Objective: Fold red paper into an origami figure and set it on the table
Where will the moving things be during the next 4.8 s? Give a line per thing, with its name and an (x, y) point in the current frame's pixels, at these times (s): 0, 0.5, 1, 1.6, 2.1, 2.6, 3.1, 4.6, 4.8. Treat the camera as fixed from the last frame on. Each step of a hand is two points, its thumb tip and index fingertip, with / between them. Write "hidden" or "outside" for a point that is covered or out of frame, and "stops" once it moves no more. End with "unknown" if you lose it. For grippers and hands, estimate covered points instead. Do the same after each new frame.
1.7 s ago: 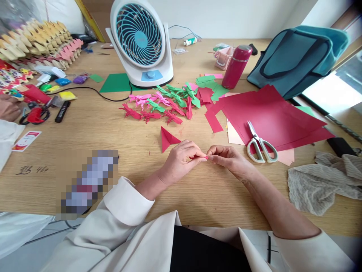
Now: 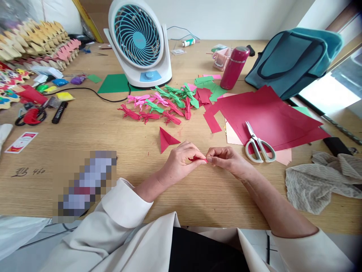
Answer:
small red origami figure: (205, 160) (204, 159) (204, 158) (203, 156) (200, 156) (203, 156) (204, 157) (202, 154) (201, 152)
left hand: (206, 160)/(205, 161) (207, 159)/(203, 161) (205, 158)/(203, 160) (203, 156)/(201, 159) (206, 157)/(204, 159) (206, 156)/(202, 158) (205, 157)/(202, 159) (204, 154)/(199, 159) (202, 151)/(199, 155)
right hand: (206, 158)/(210, 164) (205, 158)/(206, 162) (204, 159)/(205, 161) (202, 158)/(204, 161) (202, 158)/(205, 161) (205, 157)/(207, 161) (205, 156)/(207, 162) (208, 155)/(207, 156) (206, 157)/(206, 151)

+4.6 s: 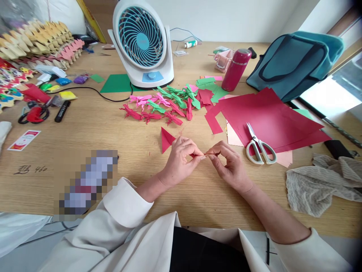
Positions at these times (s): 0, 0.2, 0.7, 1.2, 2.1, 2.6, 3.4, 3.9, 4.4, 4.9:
small red origami figure: (203, 155) (202, 152) (204, 156) (203, 152) (204, 152) (209, 165) (202, 163) (204, 160) (204, 156) (203, 157)
left hand: (205, 155)/(200, 160) (203, 152)/(201, 155) (205, 152)/(203, 155) (200, 148)/(202, 146) (196, 147)/(197, 146) (208, 161)/(208, 162) (205, 156)/(202, 159) (207, 156)/(205, 157) (202, 155)/(202, 155) (204, 157)/(205, 158)
right hand: (210, 156)/(208, 157) (207, 157)/(207, 152) (197, 163)/(201, 156) (202, 155)/(205, 157) (208, 151)/(212, 146) (206, 159)/(206, 158) (207, 157)/(206, 158) (208, 156)/(208, 158) (208, 157)/(204, 156) (205, 156)/(207, 160)

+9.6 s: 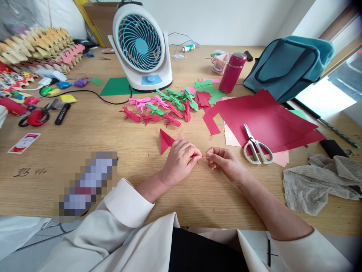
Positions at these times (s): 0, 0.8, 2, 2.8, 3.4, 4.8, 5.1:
left hand: (201, 155)/(198, 159) (203, 156)/(200, 159) (204, 157)/(203, 159) (206, 159)/(206, 157) (202, 156)/(198, 162) (203, 152)/(201, 151) (202, 156)/(199, 151)
right hand: (205, 154)/(209, 160) (205, 157)/(204, 160) (200, 160)/(201, 161) (198, 162)/(199, 165) (201, 161)/(201, 162) (207, 158)/(203, 159) (209, 156)/(202, 149)

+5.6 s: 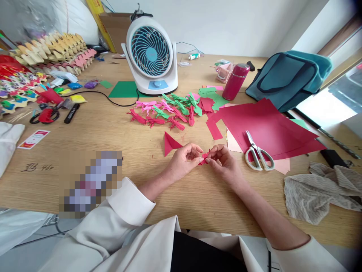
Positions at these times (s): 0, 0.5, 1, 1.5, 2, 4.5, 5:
small red origami figure: (205, 158) (205, 156) (205, 152) (202, 153) (202, 154) (194, 134) (194, 134)
left hand: (203, 159)/(202, 153) (205, 160)/(200, 150) (195, 149)/(193, 140) (199, 152)/(197, 153) (199, 153)/(195, 155) (168, 131)/(171, 129) (168, 140)/(170, 139)

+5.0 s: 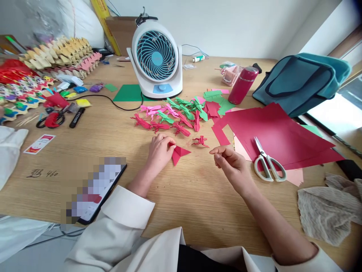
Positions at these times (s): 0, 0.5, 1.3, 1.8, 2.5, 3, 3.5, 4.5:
folded red paper triangle: (178, 153) (200, 154) (202, 162) (202, 160) (200, 167) stops
left hand: (173, 146)/(174, 145) (190, 151)/(189, 153) (198, 156)/(196, 152) (194, 153)/(193, 150) (196, 158)/(196, 157) (193, 159)/(195, 156) (191, 159)/(195, 154) (194, 169)/(205, 166)
right hand: (216, 153)/(210, 153) (205, 158)/(207, 151) (208, 158)/(209, 161) (208, 158)/(210, 160) (206, 163)/(206, 161) (197, 182)/(194, 166) (195, 183)/(197, 164) (201, 181)/(203, 170)

